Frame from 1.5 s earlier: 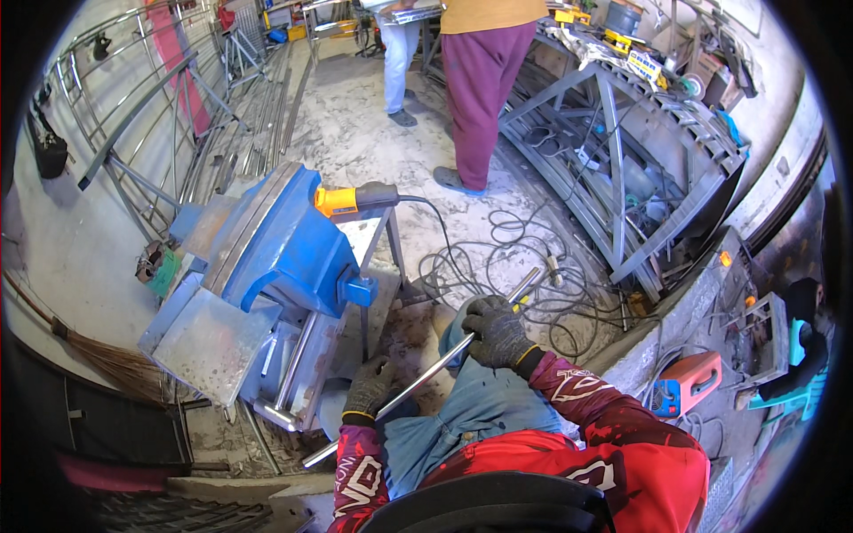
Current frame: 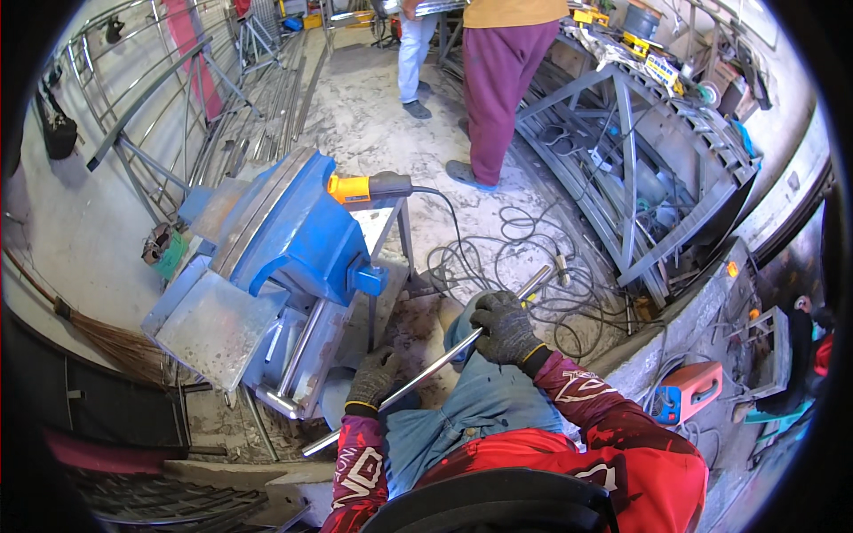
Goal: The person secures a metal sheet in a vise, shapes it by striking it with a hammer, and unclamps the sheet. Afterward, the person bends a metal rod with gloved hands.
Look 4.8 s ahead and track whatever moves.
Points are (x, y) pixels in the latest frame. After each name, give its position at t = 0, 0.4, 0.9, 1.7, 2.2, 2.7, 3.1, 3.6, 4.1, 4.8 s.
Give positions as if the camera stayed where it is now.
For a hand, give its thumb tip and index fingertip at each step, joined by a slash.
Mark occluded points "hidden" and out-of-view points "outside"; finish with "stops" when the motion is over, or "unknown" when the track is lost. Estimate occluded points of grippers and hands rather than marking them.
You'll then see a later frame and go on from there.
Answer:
shiny metal rod: (436, 365) (435, 366) (434, 365) (425, 376) (425, 387) (433, 377) (421, 373) (426, 350) (413, 381) (403, 376)
left hand: (396, 355)/(394, 355) (396, 356)/(394, 355) (398, 356)/(396, 356) (396, 354)/(396, 352) (340, 421)/(326, 413) (307, 439)/(304, 434) (285, 442)/(279, 439) (314, 419)/(292, 411) (323, 417)/(314, 426) (345, 426)/(338, 432)
right hand: (480, 337)/(478, 323) (480, 337)/(478, 323) (481, 337)/(478, 322) (485, 331)/(481, 319) (504, 320)/(497, 303) (539, 253)/(541, 254) (525, 271)/(519, 271) (520, 271)/(532, 250) (483, 296)/(483, 286) (443, 304)/(447, 305)

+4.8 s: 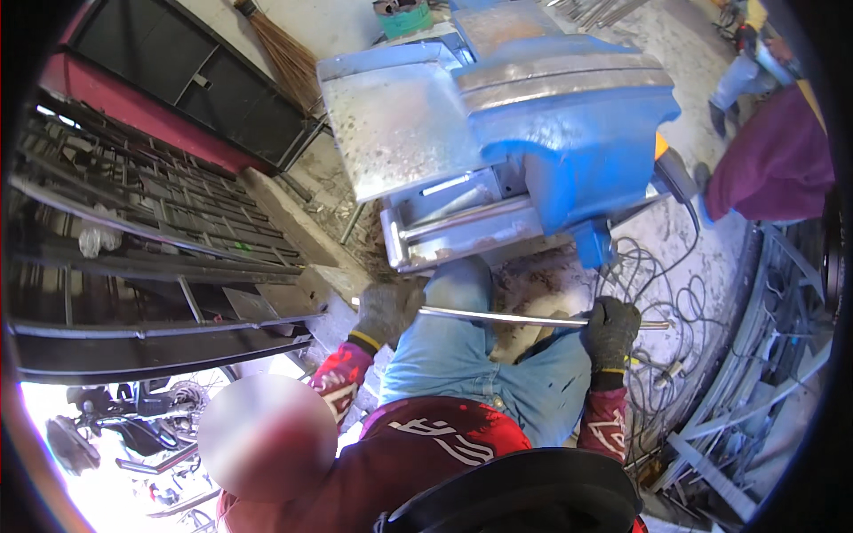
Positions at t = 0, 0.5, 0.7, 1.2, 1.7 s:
shiny metal rod: (509, 318) (529, 376) (582, 378) (560, 96) (511, 98)
left hand: (425, 300)/(413, 295) (408, 383)/(404, 383) (406, 386)/(408, 381) (416, 448)/(415, 451) (398, 447)/(409, 447)
right hand: (599, 308)/(599, 310) (563, 384)/(573, 365) (585, 391)/(591, 368) (600, 111)/(610, 98) (582, 109)/(583, 95)

